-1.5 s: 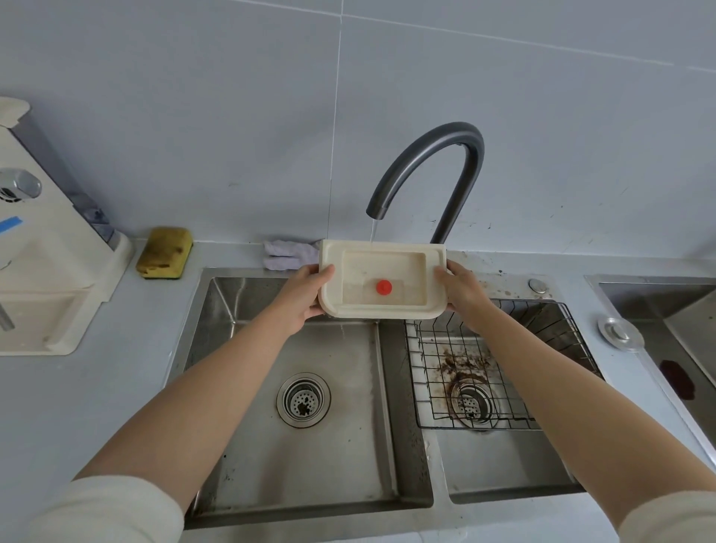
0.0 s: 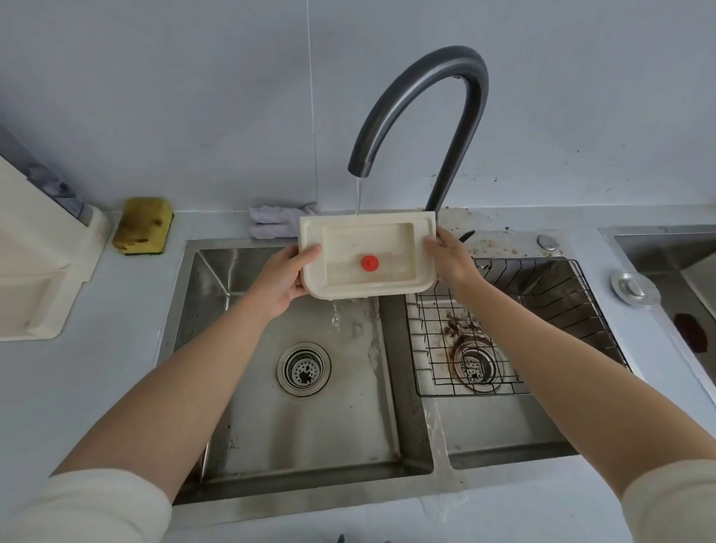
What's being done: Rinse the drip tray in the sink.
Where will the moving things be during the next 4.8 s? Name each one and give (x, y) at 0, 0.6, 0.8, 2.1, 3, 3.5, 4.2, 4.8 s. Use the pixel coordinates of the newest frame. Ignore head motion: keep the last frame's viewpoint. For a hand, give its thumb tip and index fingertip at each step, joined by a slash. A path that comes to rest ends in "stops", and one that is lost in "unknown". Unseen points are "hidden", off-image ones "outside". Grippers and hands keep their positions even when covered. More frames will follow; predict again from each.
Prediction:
cream drip tray with red float: (368, 255) (310, 264) (301, 267) (334, 285) (331, 281) (312, 285) (281, 293) (274, 289)
left hand: (321, 247)/(325, 245) (257, 253)/(266, 251) (245, 255)/(255, 254) (282, 270)/(285, 275) (280, 267)/(282, 272) (257, 270)/(261, 275) (220, 280)/(224, 276) (213, 285)/(206, 266)
right hand: (427, 239)/(419, 227) (366, 247)/(361, 238) (356, 247)/(352, 240) (427, 244)/(466, 241) (421, 219)/(469, 224) (384, 258)/(393, 253) (342, 271)/(335, 275) (339, 275)/(332, 259)

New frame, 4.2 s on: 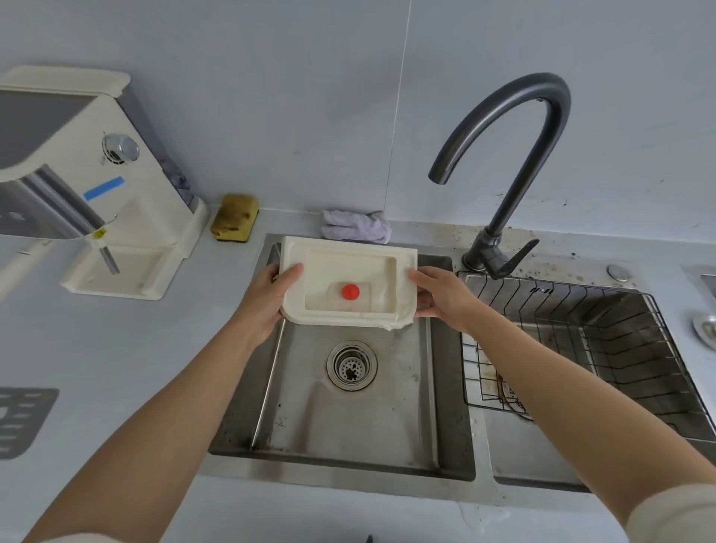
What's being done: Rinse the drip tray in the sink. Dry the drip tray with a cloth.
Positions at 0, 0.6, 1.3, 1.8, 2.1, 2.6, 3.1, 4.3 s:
cream drip tray with red float: (349, 283) (345, 278) (350, 280) (353, 277) (351, 277) (339, 286) (320, 278) (315, 289)
left hand: (301, 264)/(304, 262) (297, 267)/(295, 249) (319, 278)/(312, 244) (319, 281)/(315, 244) (315, 286)/(314, 246) (304, 282)/(297, 263) (265, 257)/(287, 257) (262, 270)/(287, 271)
right hand: (406, 271)/(398, 275) (403, 274)/(397, 260) (404, 301)/(400, 273) (407, 298)/(404, 271) (405, 296)/(401, 271) (390, 291)/(386, 270) (367, 266)/(362, 273) (353, 217)/(342, 206)

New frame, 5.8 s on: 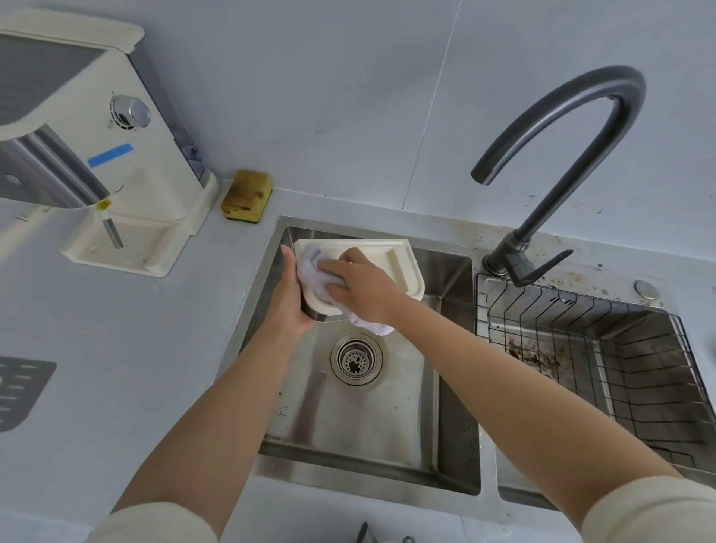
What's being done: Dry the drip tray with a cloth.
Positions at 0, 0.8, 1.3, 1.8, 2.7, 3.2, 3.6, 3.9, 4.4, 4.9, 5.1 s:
cream drip tray with red float: (360, 277) (362, 287) (373, 286) (356, 284) (337, 275) (359, 293) (362, 287) (361, 284) (360, 288) (370, 313) (372, 308)
pale lavender cloth: (341, 291) (399, 259) (359, 253) (373, 259) (416, 319) (404, 302) (397, 303) (383, 303) (386, 314) (383, 302) (377, 299)
left hand: (288, 246)/(341, 249) (321, 256)/(331, 260) (327, 252)/(343, 257) (308, 253)/(324, 256) (295, 252)/(298, 255) (322, 268)/(321, 277) (334, 264)/(330, 273) (331, 260)/(327, 268) (328, 263)/(325, 272) (333, 276)/(341, 282) (332, 274)/(343, 278)
right hand: (330, 281)/(318, 265) (388, 239)/(376, 216) (350, 265)/(332, 231) (371, 262)/(345, 246) (391, 296)/(384, 294) (377, 270)/(377, 264) (371, 268)/(377, 279) (360, 270)/(355, 274) (367, 296)/(369, 299) (355, 284)/(341, 284) (356, 289)/(342, 287)

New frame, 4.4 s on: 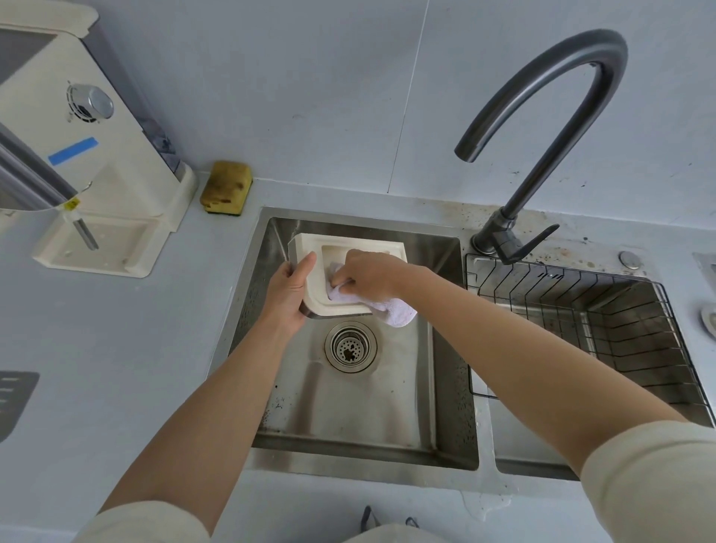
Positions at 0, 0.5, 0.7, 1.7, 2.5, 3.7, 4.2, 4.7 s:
cream drip tray with red float: (349, 275) (361, 300) (363, 295) (343, 277) (336, 286) (321, 274) (325, 271) (328, 266)
pale lavender cloth: (377, 300) (373, 288) (367, 286) (406, 308) (397, 317) (367, 192) (354, 198) (364, 201)
left hand: (315, 253)/(312, 262) (321, 265)/(330, 271) (319, 263)/(332, 267) (304, 253)/(300, 265) (298, 262)/(296, 272) (275, 258)/(289, 258) (281, 256)/(296, 253) (275, 250)/(295, 246)
right hand: (356, 283)/(359, 286) (344, 272)/(330, 273) (345, 277)/(331, 276) (374, 290)/(369, 304) (362, 294)/(360, 305) (354, 183)/(347, 187) (345, 203)/(337, 186) (374, 237)/(386, 208)

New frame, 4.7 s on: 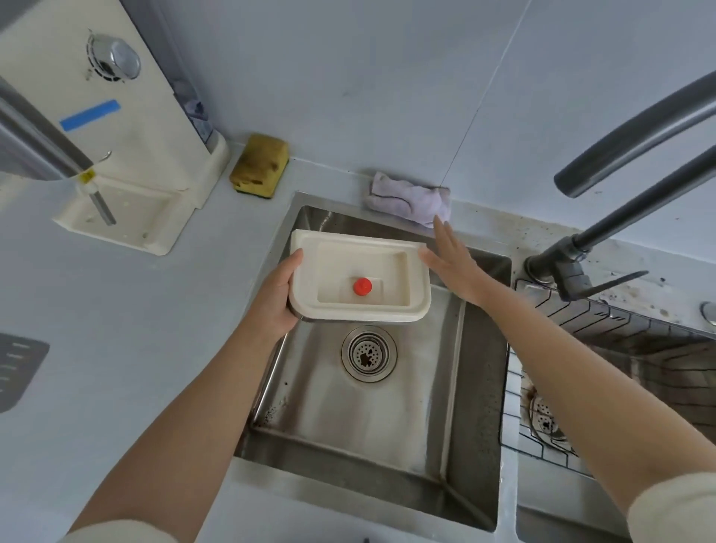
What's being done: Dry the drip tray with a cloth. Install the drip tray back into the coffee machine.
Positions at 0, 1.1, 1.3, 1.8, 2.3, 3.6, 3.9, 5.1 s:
cream drip tray with red float: (360, 277) (350, 311) (342, 311) (304, 324) (181, 336) (130, 392) (102, 405) (102, 407)
slotted metal drip grate: (13, 371) (13, 371) (13, 371) (13, 371) (13, 371) (13, 371) (14, 354) (30, 353)
left hand: (304, 250)/(327, 250) (275, 295)/(292, 296) (287, 305)/(290, 300) (259, 415)/(249, 307) (78, 411)/(110, 314) (1, 439)/outside outside outside
right hand: (417, 249)/(435, 215) (392, 374)/(390, 286) (389, 372)/(382, 288) (351, 388)/(341, 303) (168, 410)/(211, 317) (77, 457)/(164, 365) outside/(45, 357) outside/(38, 374)

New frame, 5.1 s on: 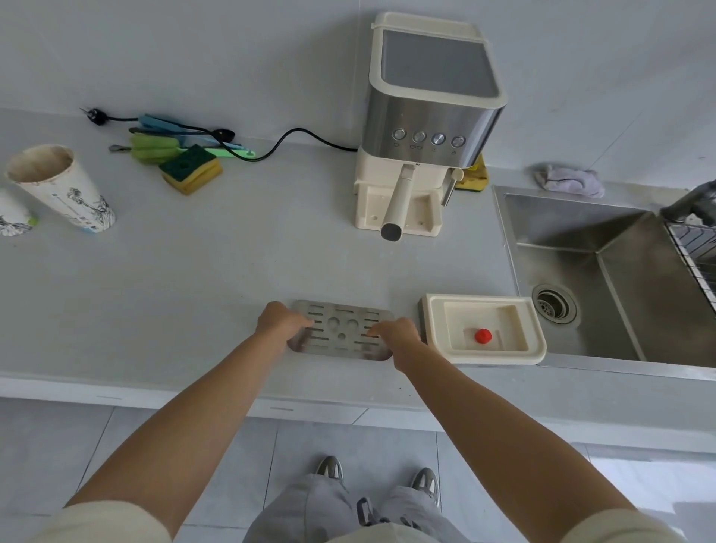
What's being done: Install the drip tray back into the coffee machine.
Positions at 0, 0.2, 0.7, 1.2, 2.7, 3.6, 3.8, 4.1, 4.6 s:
slotted metal drip grate: (341, 330) (334, 325) (383, 314) (475, 326) (475, 324) (478, 325) (476, 325) (474, 323) (468, 318)
left hand: (314, 323)/(294, 321) (304, 317)/(290, 322) (350, 312)/(328, 304) (451, 320)/(427, 313) (451, 321)/(427, 310) (473, 362)/(438, 311) (474, 369)/(441, 307) (466, 368)/(433, 298) (461, 362)/(434, 292)
right hand: (367, 334)/(386, 332) (364, 337)/(372, 335) (428, 315)/(432, 316) (515, 320)/(528, 318) (513, 322)/(537, 317) (513, 360)/(525, 306) (513, 362)/(524, 306) (512, 363)/(523, 305) (506, 358)/(516, 298)

